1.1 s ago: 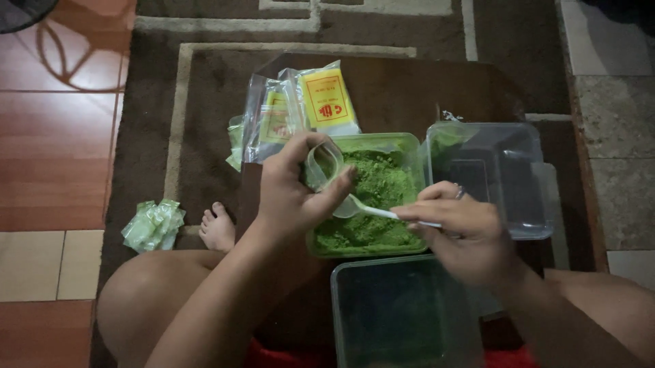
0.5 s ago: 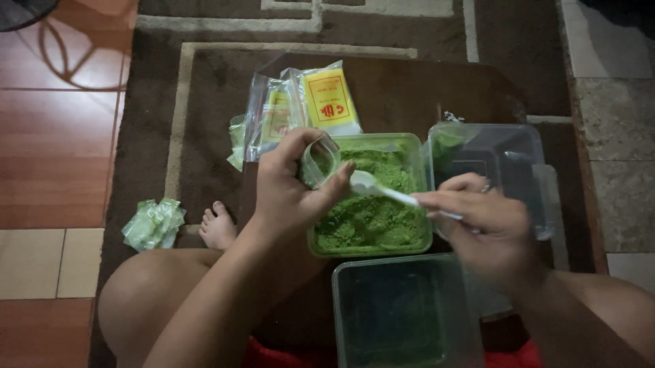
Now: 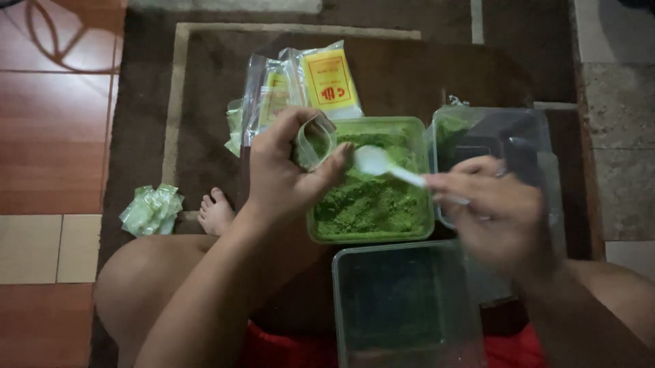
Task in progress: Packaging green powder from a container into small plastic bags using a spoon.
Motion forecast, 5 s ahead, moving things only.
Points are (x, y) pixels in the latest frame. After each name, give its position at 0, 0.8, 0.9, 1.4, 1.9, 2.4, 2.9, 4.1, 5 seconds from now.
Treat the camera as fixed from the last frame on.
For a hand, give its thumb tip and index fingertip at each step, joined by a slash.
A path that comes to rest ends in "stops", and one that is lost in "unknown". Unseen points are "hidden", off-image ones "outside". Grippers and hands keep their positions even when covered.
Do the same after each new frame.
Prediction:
white plastic spoon: (404, 175) (365, 220) (373, 224) (365, 217) (382, 206) (399, 203) (405, 180) (420, 206) (429, 190)
small open clear plastic bag: (315, 143) (313, 145) (312, 145) (312, 145) (300, 142) (302, 142) (298, 142) (296, 142) (306, 144)
left hand: (349, 147)/(328, 131) (345, 151)/(327, 129) (344, 150)/(326, 131) (342, 151)/(324, 128) (334, 147)/(316, 124) (333, 147)/(315, 125) (331, 146)/(312, 126) (336, 146)/(318, 129) (336, 150)/(318, 124)
right hand: (436, 203)/(430, 185) (418, 248)/(386, 239) (429, 242)/(397, 241) (418, 242)/(390, 235) (434, 226)/(406, 221) (456, 228)/(428, 214) (462, 209)/(446, 198) (471, 226)/(452, 210) (459, 200)/(448, 192)

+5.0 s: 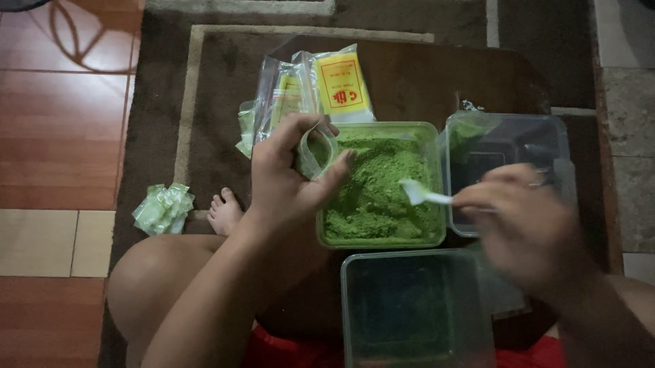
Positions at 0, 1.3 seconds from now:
white plastic spoon: (440, 198) (367, 184)
small open clear plastic bag: (318, 149) (280, 146)
left hand: (348, 156)/(331, 130) (318, 149)/(296, 131)
right hand: (470, 209)/(460, 201) (415, 216)/(382, 197)

